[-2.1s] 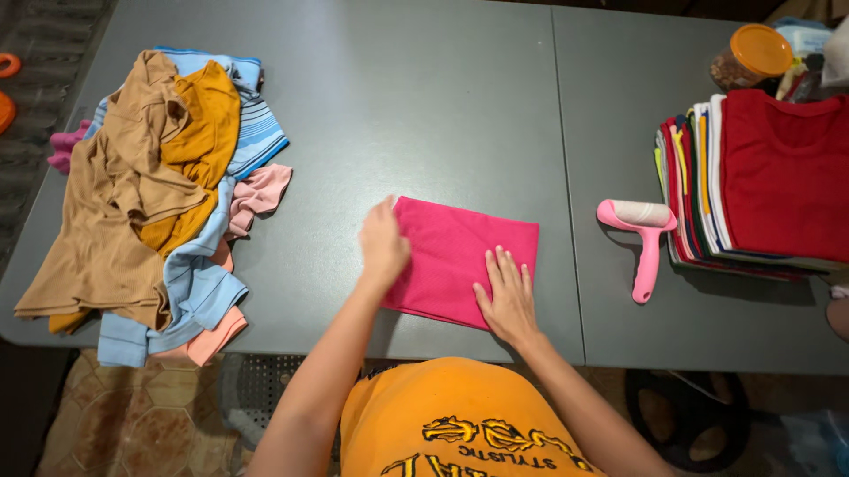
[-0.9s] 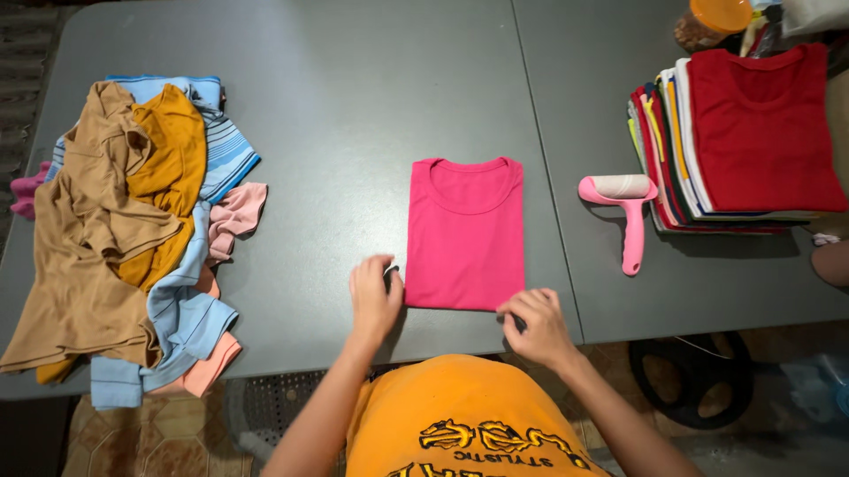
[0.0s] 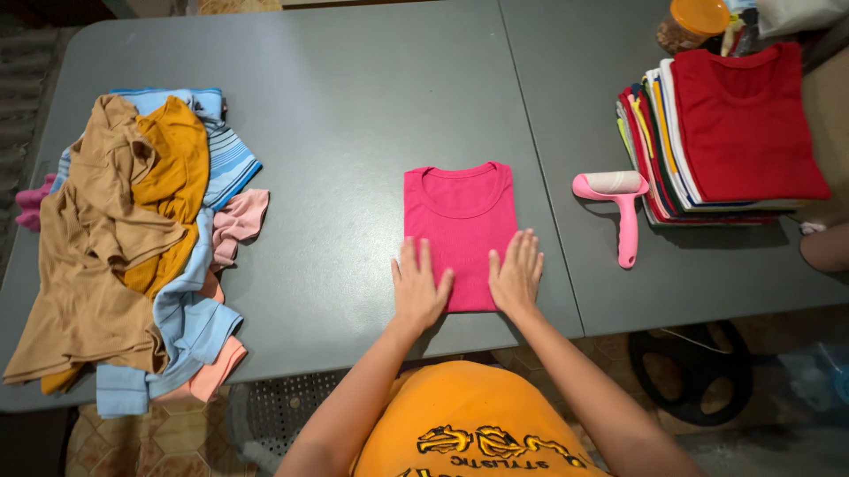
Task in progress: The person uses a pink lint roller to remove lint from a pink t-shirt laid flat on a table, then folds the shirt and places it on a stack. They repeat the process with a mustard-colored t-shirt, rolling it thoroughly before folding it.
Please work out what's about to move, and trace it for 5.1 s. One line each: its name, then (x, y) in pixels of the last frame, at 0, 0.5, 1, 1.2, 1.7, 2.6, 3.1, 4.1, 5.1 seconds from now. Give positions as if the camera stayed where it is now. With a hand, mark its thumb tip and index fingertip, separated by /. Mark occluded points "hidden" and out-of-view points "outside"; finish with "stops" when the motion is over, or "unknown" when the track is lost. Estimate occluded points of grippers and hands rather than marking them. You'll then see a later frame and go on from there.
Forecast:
pink t-shirt: (459, 238) (478, 247) (711, 89) (712, 117) (797, 85) (806, 104) (729, 68) stops
light mustard-tan t-shirt: (93, 254) (93, 254) (93, 254) (93, 254) (93, 254) (93, 254) (93, 254) (136, 229) (443, 223)
left hand: (448, 273)/(424, 239) (427, 245)/(437, 246) (615, 105)/(600, 66) (651, 150)/(613, 107) (703, 150)/(687, 108) (609, 128)/(599, 113) (470, 213)/(466, 199) (234, 147)/(233, 153) (472, 190)/(465, 152)
right hand: (491, 251)/(522, 229) (517, 241)/(504, 234) (757, 95)/(760, 47) (733, 141)/(731, 127) (782, 135)/(802, 108) (711, 57)/(722, 43) (477, 215)/(471, 191) (430, 245)/(422, 226) (482, 287)/(474, 271)

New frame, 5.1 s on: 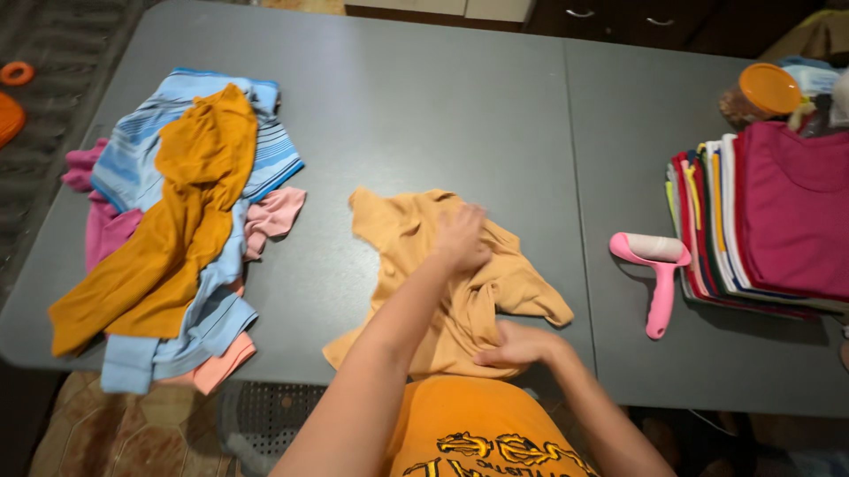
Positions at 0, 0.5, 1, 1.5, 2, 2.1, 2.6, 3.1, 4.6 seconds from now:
light mustard-tan t-shirt: (451, 285) (465, 281) (461, 223) (475, 270) (475, 98) (460, 137) (458, 205) (456, 240) (450, 242)
pink lint roller: (658, 268) (658, 268) (658, 268) (658, 268) (658, 268) (658, 268) (658, 268) (652, 254) (293, 317)
left hand: (486, 250)/(486, 209) (374, 266)/(353, 253) (386, 261)/(383, 266) (378, 255)/(386, 253) (329, 96)/(313, 69) (333, 178)/(322, 159) (353, 299)/(352, 275) (398, 283)/(373, 252) (280, 283)/(275, 284)
right hand: (479, 360)/(473, 337) (562, 310)/(556, 307) (512, 257)/(546, 235) (551, 273)/(546, 270) (655, 132)/(677, 100) (579, 196)/(620, 159) (562, 287)/(558, 276) (634, 286)/(663, 279) (330, 312)/(313, 291)

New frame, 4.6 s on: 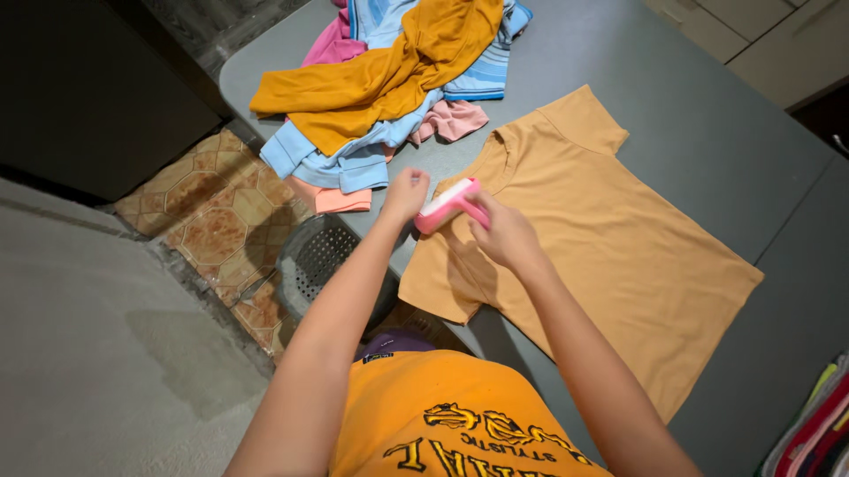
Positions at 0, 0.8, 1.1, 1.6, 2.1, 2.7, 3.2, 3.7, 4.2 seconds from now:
pink lint roller: (454, 205) (504, 234) (495, 259) (489, 260) (501, 265) (543, 151) (549, 103) (586, 89) (590, 47)
left hand: (429, 176)/(421, 174) (448, 188)/(441, 180) (445, 186)/(445, 176) (440, 187)/(441, 176) (441, 186)/(443, 173) (442, 203)/(456, 186) (453, 198)/(459, 177) (457, 195)/(464, 174) (457, 192)/(458, 182)
right hand: (471, 225)/(471, 199) (504, 264)/(499, 238) (495, 307)/(490, 280) (503, 311)/(497, 282) (512, 314)/(505, 286) (545, 195)/(570, 173) (555, 158)/(569, 144) (561, 187)/(570, 176) (558, 135)/(570, 115)

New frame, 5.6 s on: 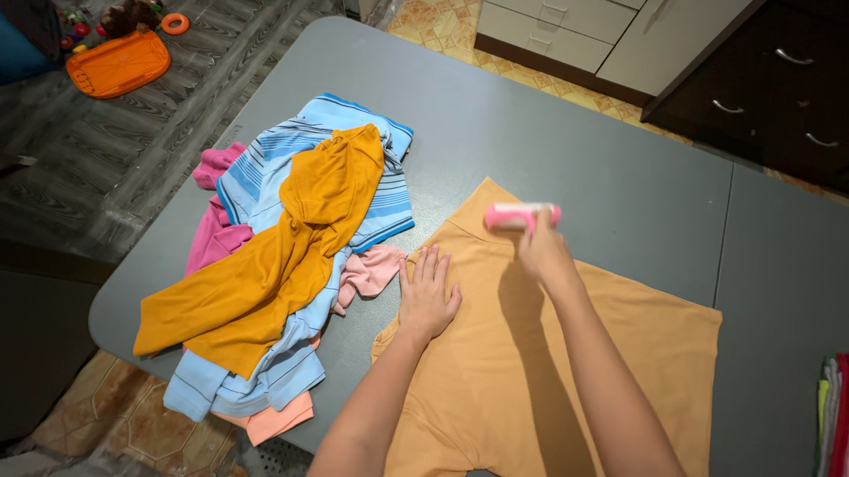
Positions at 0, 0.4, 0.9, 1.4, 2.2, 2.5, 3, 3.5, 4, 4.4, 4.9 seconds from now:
pink lint roller: (525, 220) (517, 235) (510, 239) (507, 214) (533, 361) (565, 280) (579, 385) (597, 419) (596, 365) outside outside
left hand: (456, 288)/(444, 253) (456, 287)/(445, 254) (456, 286)/(444, 253) (445, 284)/(428, 247) (445, 285)/(439, 253) (450, 289)/(446, 260) (466, 289)/(459, 258) (496, 308)/(504, 287) (515, 374)/(516, 341) (470, 421)/(473, 375) (461, 412)/(468, 374)
right hand: (529, 228)/(539, 218) (522, 255)/(528, 231) (516, 252)/(520, 234) (517, 239)/(522, 215) (554, 388)/(554, 354) (564, 304)/(576, 277) (586, 406)/(598, 378) (613, 458)/(620, 416) (598, 391)/(608, 362) outside outside

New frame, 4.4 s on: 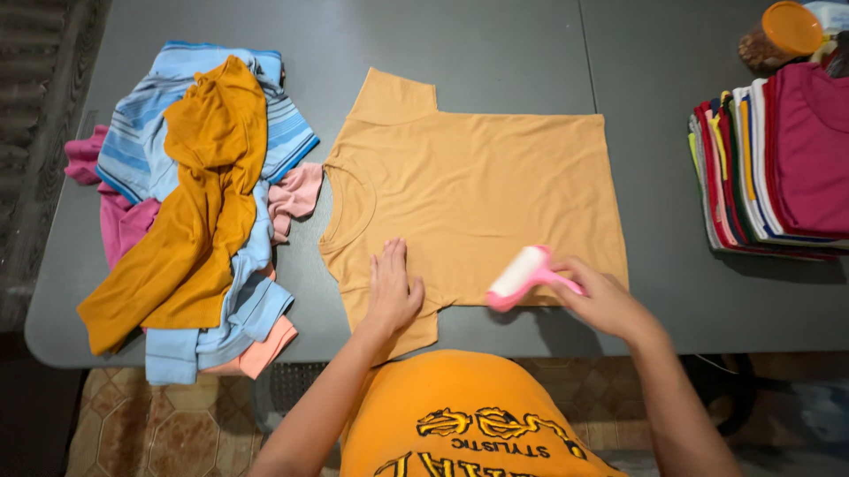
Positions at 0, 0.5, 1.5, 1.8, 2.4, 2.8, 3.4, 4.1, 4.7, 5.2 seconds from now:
pink lint roller: (528, 277) (535, 296) (412, 222) (494, 249) (450, 228) (450, 190) (540, 241) (541, 214) (536, 160) (582, 166)
left hand: (415, 279)/(402, 242) (404, 275)/(397, 242) (429, 295)/(376, 251) (429, 299)/(372, 249) (431, 304)/(371, 245) (433, 261)/(392, 225) (438, 242)/(400, 214) (485, 218)/(465, 184) (484, 219)/(461, 185) (519, 212)/(493, 178)
right hand: (551, 286)/(550, 268) (561, 300)/(567, 304) (430, 221)/(428, 212) (503, 247)/(500, 232) (458, 225)/(457, 207) (458, 184)/(460, 172) (565, 242)/(560, 237) (552, 231)/(556, 212) (545, 160)/(545, 157) (590, 179)/(594, 161)

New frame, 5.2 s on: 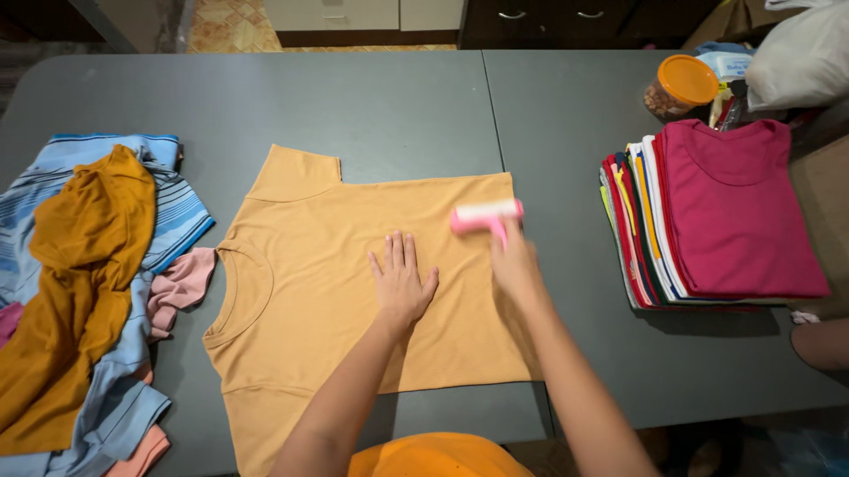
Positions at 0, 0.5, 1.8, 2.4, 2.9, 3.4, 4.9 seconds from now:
pink lint roller: (490, 220) (506, 285) (508, 237) (519, 301) (465, 266) (519, 319) (479, 344)
left hand: (435, 270)/(406, 236) (434, 272)/(406, 238) (432, 268)/(404, 233) (478, 232)/(483, 216) (467, 179)/(472, 179) (404, 280)/(384, 254) (400, 282)/(377, 251)
right hand: (497, 233)/(502, 213) (512, 295)/(522, 273) (520, 261)/(526, 240) (548, 323)/(547, 297) (486, 284)/(480, 262) (540, 330)/(536, 310) (508, 357)/(498, 338)

